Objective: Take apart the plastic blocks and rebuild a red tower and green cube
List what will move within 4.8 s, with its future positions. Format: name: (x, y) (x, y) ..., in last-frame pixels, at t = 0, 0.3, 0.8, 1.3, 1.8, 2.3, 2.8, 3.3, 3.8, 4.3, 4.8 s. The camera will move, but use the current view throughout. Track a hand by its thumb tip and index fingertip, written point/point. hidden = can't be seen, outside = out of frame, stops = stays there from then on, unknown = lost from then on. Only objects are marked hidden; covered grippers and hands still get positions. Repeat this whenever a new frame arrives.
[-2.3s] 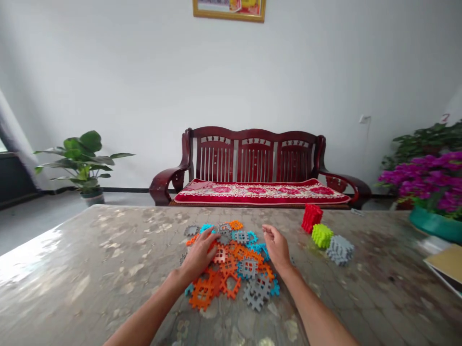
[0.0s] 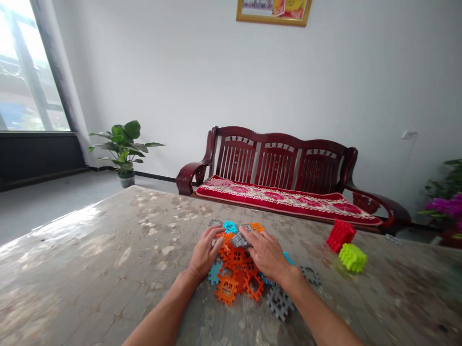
lime green block stack: (352, 258) (352, 258) (352, 258) (352, 258) (352, 258) (352, 258) (352, 258) (350, 255) (349, 254) (305, 248) (245, 239)
left hand: (222, 238)/(226, 231) (232, 249)/(238, 236) (220, 235)/(224, 230) (209, 228)/(211, 225) (208, 230)/(206, 226) (213, 233)/(215, 230) (228, 243)/(231, 236) (216, 234)/(218, 230) (214, 234)/(216, 230) (214, 234)/(218, 230) (228, 243)/(229, 228)
right hand: (252, 248)/(239, 229) (255, 246)/(246, 235) (264, 239)/(257, 228) (267, 236)/(258, 220) (262, 239)/(267, 227) (273, 242)/(269, 235) (328, 248)/(332, 240) (342, 257)/(359, 248) (345, 258)/(352, 248) (307, 252)/(305, 237) (258, 247)/(240, 223)

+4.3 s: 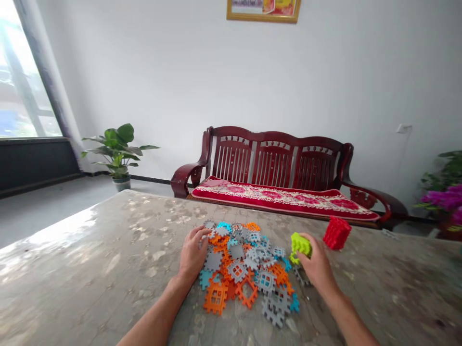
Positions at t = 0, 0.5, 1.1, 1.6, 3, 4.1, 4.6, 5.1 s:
lime green block stack: (300, 247) (238, 241) (241, 252) (240, 252) hidden hidden hidden hidden
left hand: (206, 237)/(211, 232) (221, 245)/(222, 230) (226, 262)/(233, 244) (210, 243)/(212, 229) (237, 309)/(249, 260) (243, 235)/(244, 226) (224, 232)/(225, 227) (206, 233)/(208, 227)
right hand: (302, 251)/(300, 236) (252, 248)/(232, 225) (264, 244)/(254, 233) (271, 249)/(260, 236) (277, 241)/(276, 235) (299, 238)/(298, 232) (329, 235)/(362, 228) (326, 230)/(354, 227)

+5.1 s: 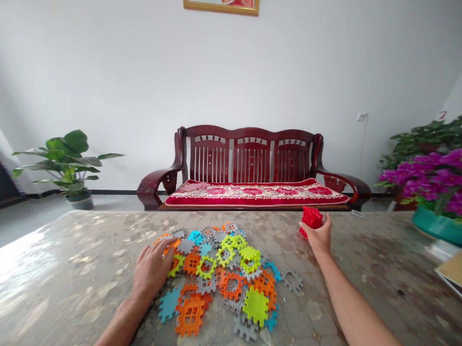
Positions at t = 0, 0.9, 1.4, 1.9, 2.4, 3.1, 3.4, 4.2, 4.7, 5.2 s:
tall red block stack: (312, 218) (302, 223) (222, 250) (223, 254) (223, 258) hidden hidden hidden hidden hidden
left hand: (171, 248)/(176, 241) (174, 247)/(181, 240) (214, 270)/(212, 235) (183, 240)/(186, 233) (177, 247)/(188, 236) (181, 244)/(188, 234) (181, 239)/(186, 229) (189, 255)/(189, 242) (184, 238)/(189, 233) (162, 244)/(166, 238)
right hand: (301, 221)/(326, 214) (294, 229)/(303, 220) (230, 254)/(228, 237) (236, 245)/(234, 232) (244, 255)/(230, 237) (211, 253)/(210, 250) (225, 241)/(229, 230) (252, 252)/(246, 241) (272, 232)/(273, 221) (301, 228)/(308, 219)

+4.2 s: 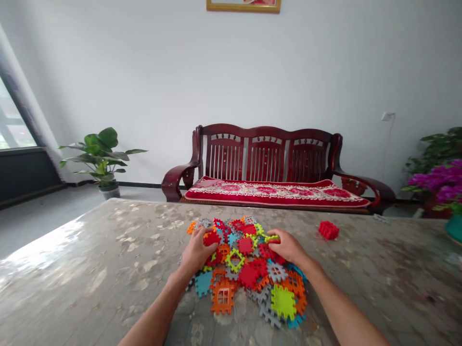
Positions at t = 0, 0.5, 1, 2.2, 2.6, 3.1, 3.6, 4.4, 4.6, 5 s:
short red block stack: (328, 231) (328, 231) (325, 228) (241, 230) (245, 234) hidden hidden hidden hidden hidden
left hand: (215, 243)/(213, 232) (213, 227)/(215, 224) (192, 231)/(194, 227) (204, 229)/(208, 225) (217, 250)/(224, 231) (204, 233)/(206, 230) (220, 265)/(220, 233) (219, 226)/(217, 218) unknown
right hand: (272, 245)/(266, 235) (293, 228)/(293, 218) (320, 227)/(327, 219) (242, 234)/(235, 220) (261, 228)/(249, 221) unknown

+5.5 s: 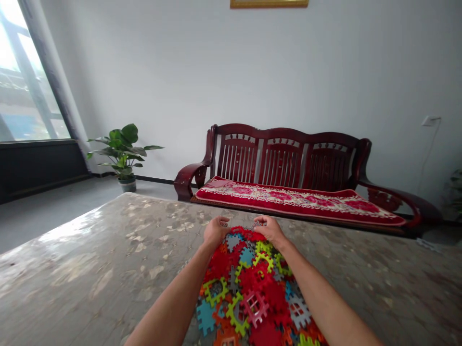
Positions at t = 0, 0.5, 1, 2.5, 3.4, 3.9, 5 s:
pile of colourful plastic tiles: (248, 285) (256, 304) (259, 304) (260, 305) (255, 290) (259, 292) (257, 284)
left hand: (230, 229)/(228, 222) (247, 237)/(251, 238) (246, 276)/(249, 256) (271, 269)/(274, 261) (223, 310)/(225, 255) (228, 269)/(237, 257) (236, 331)/(258, 311)
right hand: (255, 228)/(254, 221) (265, 239)/(261, 235) (309, 265)/(303, 258) (291, 263)/(282, 254) (268, 234)/(267, 231) (278, 242)/(275, 241) (314, 343)/(298, 319)

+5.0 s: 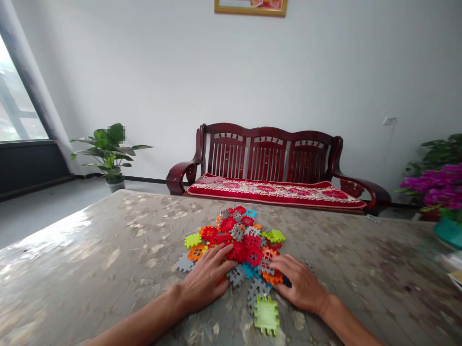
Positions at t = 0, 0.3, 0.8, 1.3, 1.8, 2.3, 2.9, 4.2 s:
solid lime green tile: (266, 314) (266, 314) (266, 314) (267, 283) (274, 229) (271, 239) hidden hidden
left hand: (222, 281)/(239, 267) (225, 263)/(235, 259) (215, 236)/(222, 230) (210, 240)/(219, 231) (209, 235)/(215, 226) (203, 234)/(202, 228) (200, 242)/(201, 236) (204, 226)/(209, 221)
right hand: (277, 282)/(267, 269) (275, 248)/(272, 247) (272, 268)/(268, 241) (269, 299)/(253, 269) (269, 234)/(270, 217) (272, 229)/(273, 217) (272, 234)/(265, 222) (240, 212)/(237, 214)

